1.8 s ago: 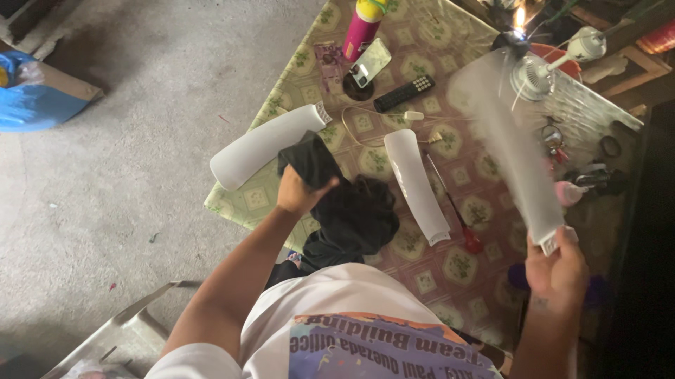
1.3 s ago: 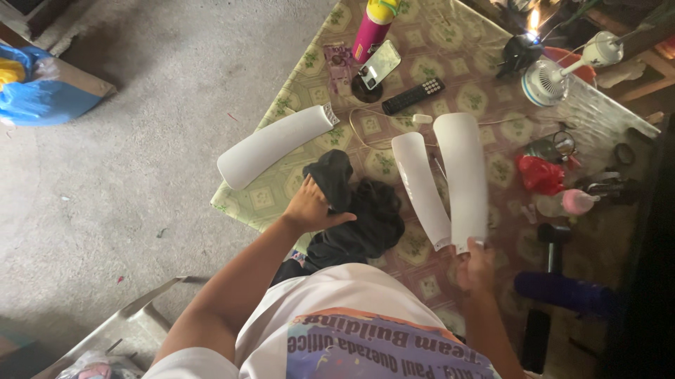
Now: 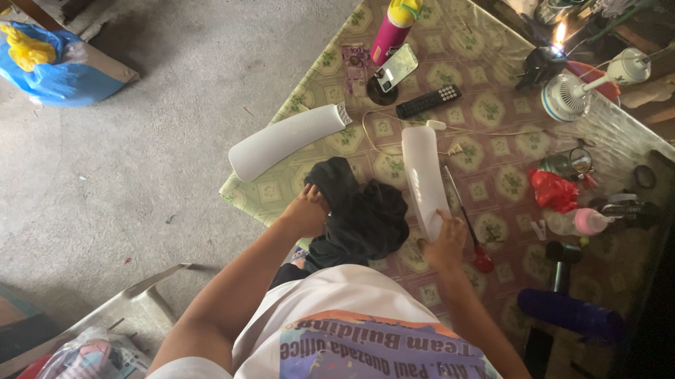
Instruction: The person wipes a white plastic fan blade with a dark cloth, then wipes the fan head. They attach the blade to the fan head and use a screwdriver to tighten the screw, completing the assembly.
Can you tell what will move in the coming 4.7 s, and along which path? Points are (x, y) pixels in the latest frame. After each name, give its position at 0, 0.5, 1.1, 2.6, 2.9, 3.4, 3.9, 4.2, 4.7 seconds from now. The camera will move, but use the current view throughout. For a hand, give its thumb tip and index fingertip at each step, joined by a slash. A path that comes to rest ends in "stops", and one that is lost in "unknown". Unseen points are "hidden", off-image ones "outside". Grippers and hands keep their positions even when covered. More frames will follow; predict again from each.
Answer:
white plastic fan blade: (423, 181) (482, 170) (430, 151) (443, 99) stops
white plastic fan blade: (287, 139) (287, 139) (287, 139) (314, 118) (294, 120) (345, 153) (346, 156) (358, 165) (342, 136)
dark cloth: (359, 211) (374, 203) (354, 233) (356, 212) (353, 204) (356, 218) (356, 223) (354, 206) (363, 209)
left hand: (323, 223)/(325, 203) (369, 201)/(362, 186) (379, 204)/(372, 173) (334, 219)/(333, 197) (314, 191)/(314, 180) (352, 174)/(357, 187) (367, 191)/(367, 199) (308, 135)/(325, 144) (379, 193)/(375, 185)
right hand: (419, 241)/(440, 210) (437, 228)/(464, 205) (415, 216)/(428, 187) (361, 113)/(384, 94) (360, 125)/(361, 109) (383, 227)/(365, 210) (380, 227)/(370, 210) (418, 228)/(422, 211) (386, 225)/(390, 213)

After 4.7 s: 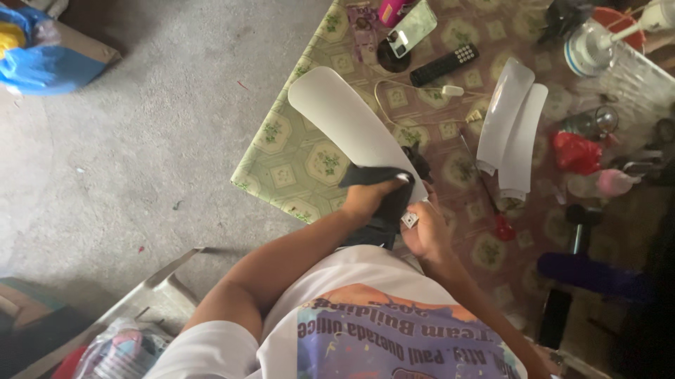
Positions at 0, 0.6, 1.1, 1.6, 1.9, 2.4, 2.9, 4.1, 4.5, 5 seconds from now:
white plastic fan blade: (356, 135) (405, 189) (470, 149) (417, 174) (450, 200) (527, 169) (361, 136) (451, 142) (392, 113) (460, 111)
dark cloth: (382, 200) (366, 197) (391, 189) (399, 196) (383, 195) (383, 197) (386, 206) (384, 198) (378, 210) (379, 200)
left hand: (397, 183)/(391, 174) (350, 136)/(347, 137) (386, 188)/(380, 155) (428, 213)/(429, 177) (394, 188)/(405, 168) (365, 174)/(361, 157) (393, 184)/(400, 183) (343, 175)/(354, 162) (390, 195)/(397, 187) (395, 195)/(378, 161)
right hand: (407, 214)/(409, 201) (455, 257)/(453, 242) (494, 225)/(505, 205) (439, 210)/(437, 208) (499, 231)/(493, 235) (594, 242)/(603, 239) (419, 213)/(422, 197) (497, 216)/(492, 199) (437, 190)/(415, 185) (423, 175)/(421, 169)

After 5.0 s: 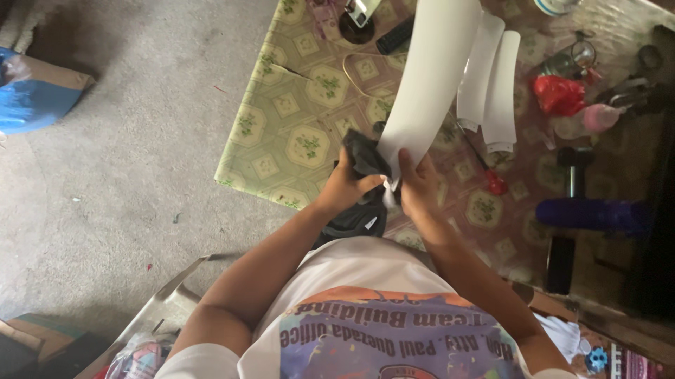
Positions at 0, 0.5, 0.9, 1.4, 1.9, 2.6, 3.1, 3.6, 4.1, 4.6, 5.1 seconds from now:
white plastic fan blade: (502, 91) (502, 91) (502, 91) (502, 91) (502, 91) (502, 91) (502, 91) (502, 91) (502, 91) (502, 91) (576, 20)
white plastic fan blade: (432, 79) (461, 71) (459, 82) (399, 98) (371, 132) (372, 122) (398, 168) (529, 76) (502, 67) (487, 66) (503, 85)
dark cloth: (365, 184) (373, 191) (369, 189) (352, 192) (349, 150) (374, 161) (344, 183) (365, 176) (374, 165) stops
left hand: (380, 177)/(358, 144) (367, 170)/(366, 171) (370, 169)/(368, 166) (345, 153)/(343, 153) (379, 175)/(365, 157) (401, 202)/(388, 164) (276, 117)/(287, 110) (323, 141)/(329, 155) (337, 143)/(332, 142) (337, 143)/(332, 146) (338, 140)/(332, 139)
right hand: (405, 152)/(403, 146) (406, 151)/(402, 144) (404, 155)/(401, 149) (404, 163)/(397, 154) (397, 181)/(384, 178) (411, 177)/(400, 170) (456, 203)/(439, 193) (493, 141)/(501, 124) (464, 107)/(504, 87) (464, 109)/(502, 82) (485, 138)/(525, 109)

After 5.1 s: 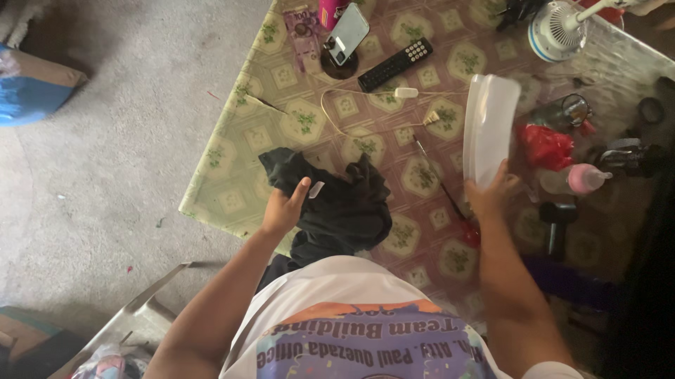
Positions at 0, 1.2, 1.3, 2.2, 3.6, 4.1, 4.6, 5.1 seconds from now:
dark cloth: (337, 207) (318, 200) (289, 170) (378, 234) (243, 155) (350, 212) (377, 180) (254, 214)
left hand: (306, 181)/(303, 177) (286, 185)/(287, 173) (232, 155)/(239, 138) (335, 198)/(330, 193) (189, 156)/(150, 100) (342, 122)/(353, 116) (367, 118)/(392, 102) (354, 113)/(364, 105)
right hand: (467, 182)/(508, 158) (428, 193)/(451, 171) (428, 199)/(447, 177) (362, 285)/(408, 244) (265, 147)/(271, 130) (324, 228)/(373, 211) (371, 153)/(401, 132) (237, 205)/(220, 174)

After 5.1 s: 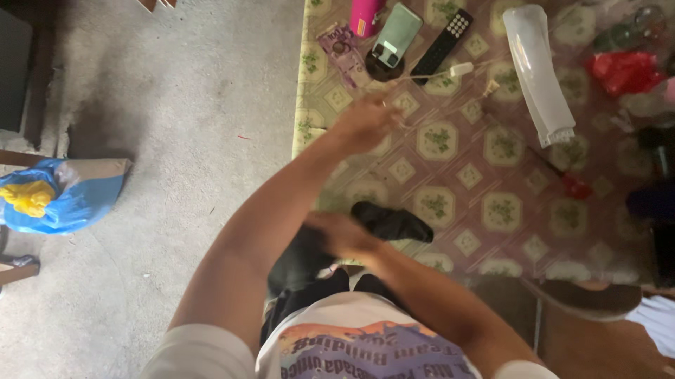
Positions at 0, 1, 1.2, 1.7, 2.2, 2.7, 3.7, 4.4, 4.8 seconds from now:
dark cloth: (327, 242) (292, 209) (257, 182) outside outside outside stops
left hand: (399, 121)/(403, 109) (270, 239)/(264, 212) (234, 180)/(211, 160) outside outside (338, 67)/(308, 44) (451, 177)/(431, 125) (450, 187)/(434, 132) (435, 186)/(418, 133)
right hand: (319, 243)/(295, 221) (309, 226)/(297, 208) (362, 185)/(367, 169) (374, 199)/(388, 157) (369, 198)/(384, 155) (369, 190)/(387, 148) outside outside unknown

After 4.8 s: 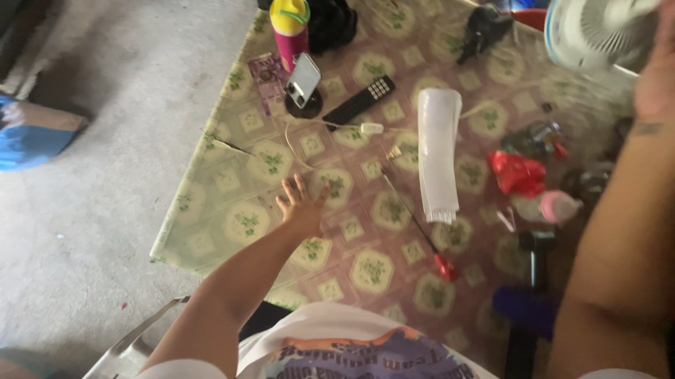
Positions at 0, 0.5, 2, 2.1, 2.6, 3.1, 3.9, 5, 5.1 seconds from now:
white plastic fan blade: (438, 154) (438, 154) (438, 154) (438, 154) (438, 154) (438, 154) (456, 172) (423, 169) (419, 171)
white fan head with stem and cord: hidden hidden (304, 234) (299, 234) (306, 228) (318, 224) (324, 206) (255, 225) (253, 225)
left hand: (325, 239)/(327, 182) (296, 217)/(287, 185) (253, 254)/(256, 229) (261, 257)/(262, 224) (292, 244)/(291, 210) (317, 240)/(317, 222) (319, 216)/(314, 199) (209, 220)/(223, 216) (206, 220)/(222, 218)

